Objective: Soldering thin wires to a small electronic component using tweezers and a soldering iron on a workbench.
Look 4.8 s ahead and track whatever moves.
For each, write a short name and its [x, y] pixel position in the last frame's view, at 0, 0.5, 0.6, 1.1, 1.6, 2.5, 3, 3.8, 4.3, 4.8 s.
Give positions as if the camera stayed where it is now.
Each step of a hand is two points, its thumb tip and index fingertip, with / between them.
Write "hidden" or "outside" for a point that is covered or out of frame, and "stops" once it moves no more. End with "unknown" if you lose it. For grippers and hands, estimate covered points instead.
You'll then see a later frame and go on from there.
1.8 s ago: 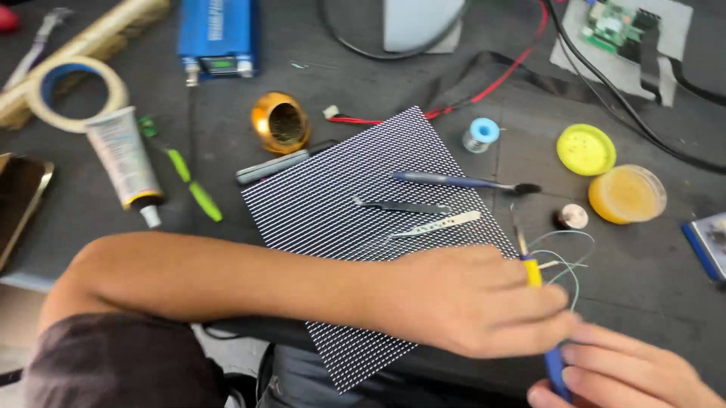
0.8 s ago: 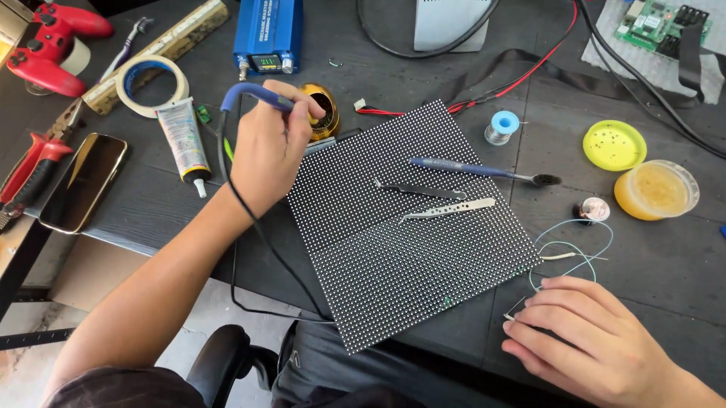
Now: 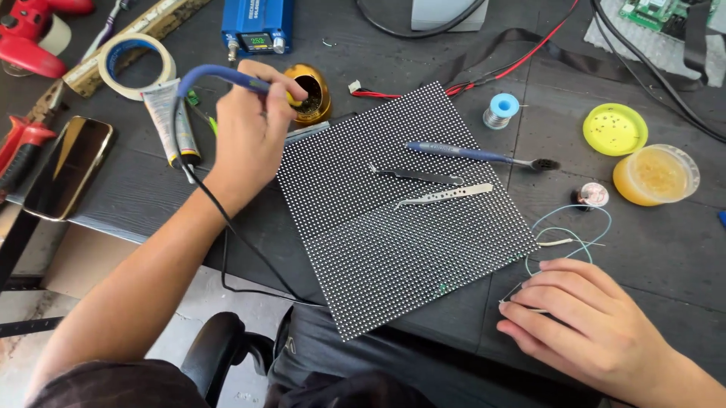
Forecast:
blue and yellow soldering iron: [261, 87] [394, 166] [442, 204] [486, 234] [484, 245] [486, 251] [490, 244] [491, 248] [491, 248] [493, 242]
left hand: [277, 83]/[292, 92] [395, 178]/[411, 170] [447, 214]/[476, 205] [483, 254]/[497, 234] [478, 244]/[493, 249] [474, 254]/[497, 251] [478, 244]/[497, 252] [480, 250]/[497, 252] [480, 250]/[498, 250] [483, 241]/[497, 248]
right hand: [499, 322]/[509, 313] [522, 281]/[532, 265] [523, 266]/[537, 239] [514, 247]/[521, 220] [515, 254]/[516, 252] [518, 253]/[512, 249] stops

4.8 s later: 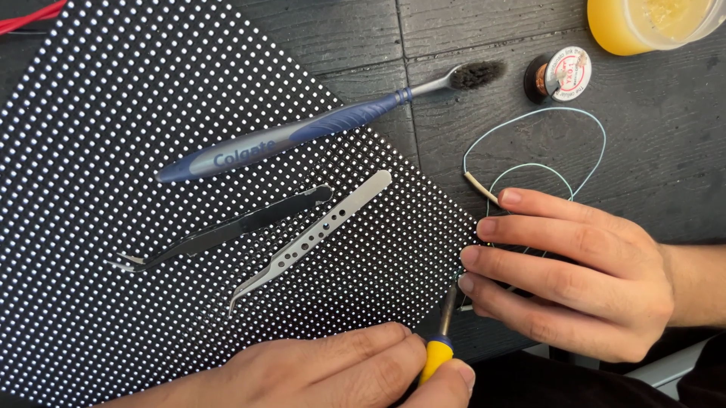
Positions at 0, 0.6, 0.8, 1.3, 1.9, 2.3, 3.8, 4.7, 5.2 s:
blue and yellow soldering iron: [436, 363] [434, 361] [434, 361] [433, 360] [433, 358] [433, 360] [402, 344] [411, 323] [411, 324]
left hand: [418, 384]/[447, 374] [416, 379]/[446, 369] [424, 368]/[444, 370] [420, 372]/[451, 367] [420, 373]/[447, 368] [426, 377]/[452, 369] [400, 362]/[405, 367] [407, 366]/[423, 357] [406, 364]/[423, 359]

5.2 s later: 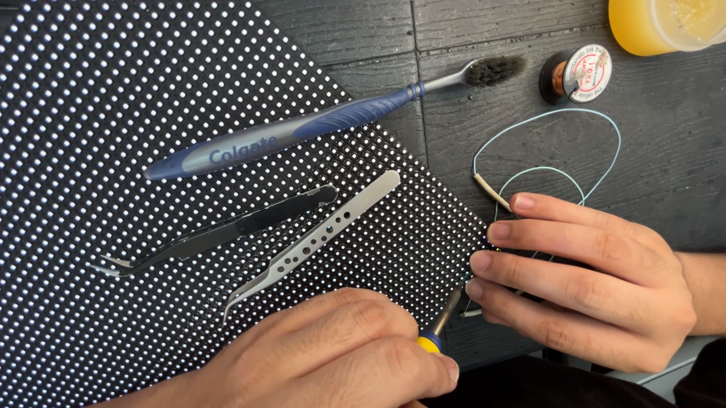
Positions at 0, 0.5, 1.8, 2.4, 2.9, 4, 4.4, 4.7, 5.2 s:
left hand: [424, 388]/[441, 382] [423, 377]/[437, 382] [424, 391]/[432, 393] [424, 392]/[436, 387] [419, 387]/[435, 389] [422, 387]/[437, 394] [425, 395]/[439, 398] [419, 377]/[436, 386] [417, 388]/[436, 389]

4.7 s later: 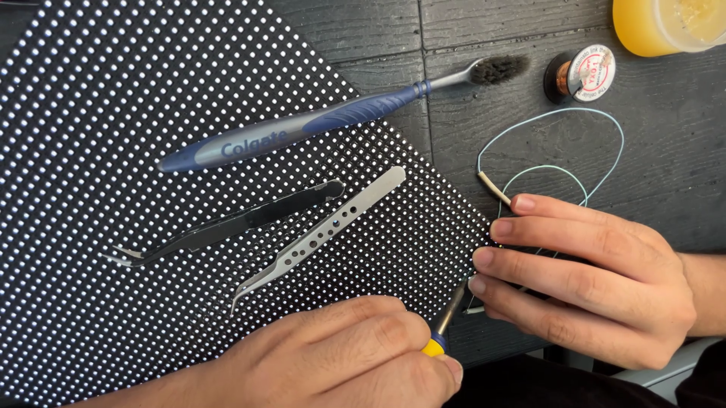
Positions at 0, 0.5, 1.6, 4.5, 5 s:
left hand: [425, 369]/[441, 379] [423, 379]/[441, 381] [423, 375]/[440, 377] [238, 192]/[237, 176] [261, 180]/[255, 162]

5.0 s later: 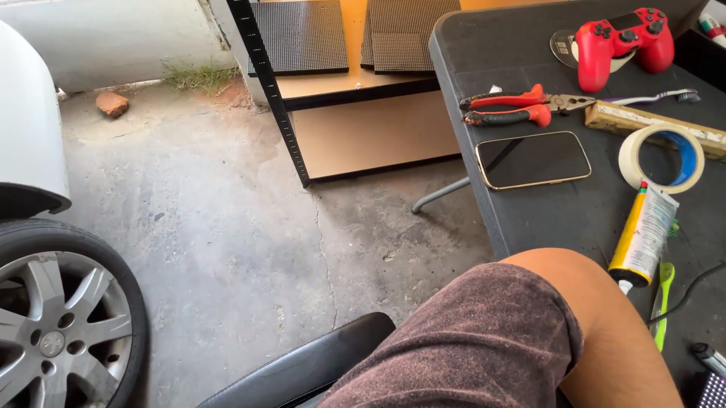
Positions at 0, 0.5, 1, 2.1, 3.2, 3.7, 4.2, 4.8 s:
left hand: [565, 407]/[582, 406] outside outside outside outside outside outside outside

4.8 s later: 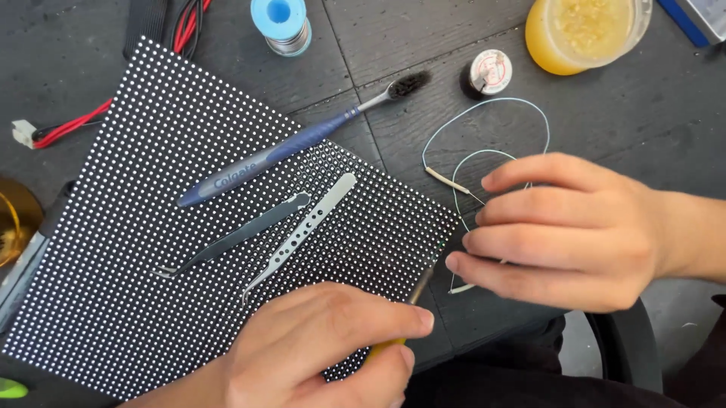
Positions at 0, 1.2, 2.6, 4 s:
blue and yellow soldering iron: [383, 351] [369, 333] [378, 330] [379, 329]
left hand: [399, 332]/[418, 324] [396, 314]/[409, 294] [404, 327]/[406, 293] [391, 334]/[406, 302]
right hand: [472, 264]/[465, 260] [455, 255]/[437, 250] [450, 251]/[434, 244] [446, 248]/[431, 242]

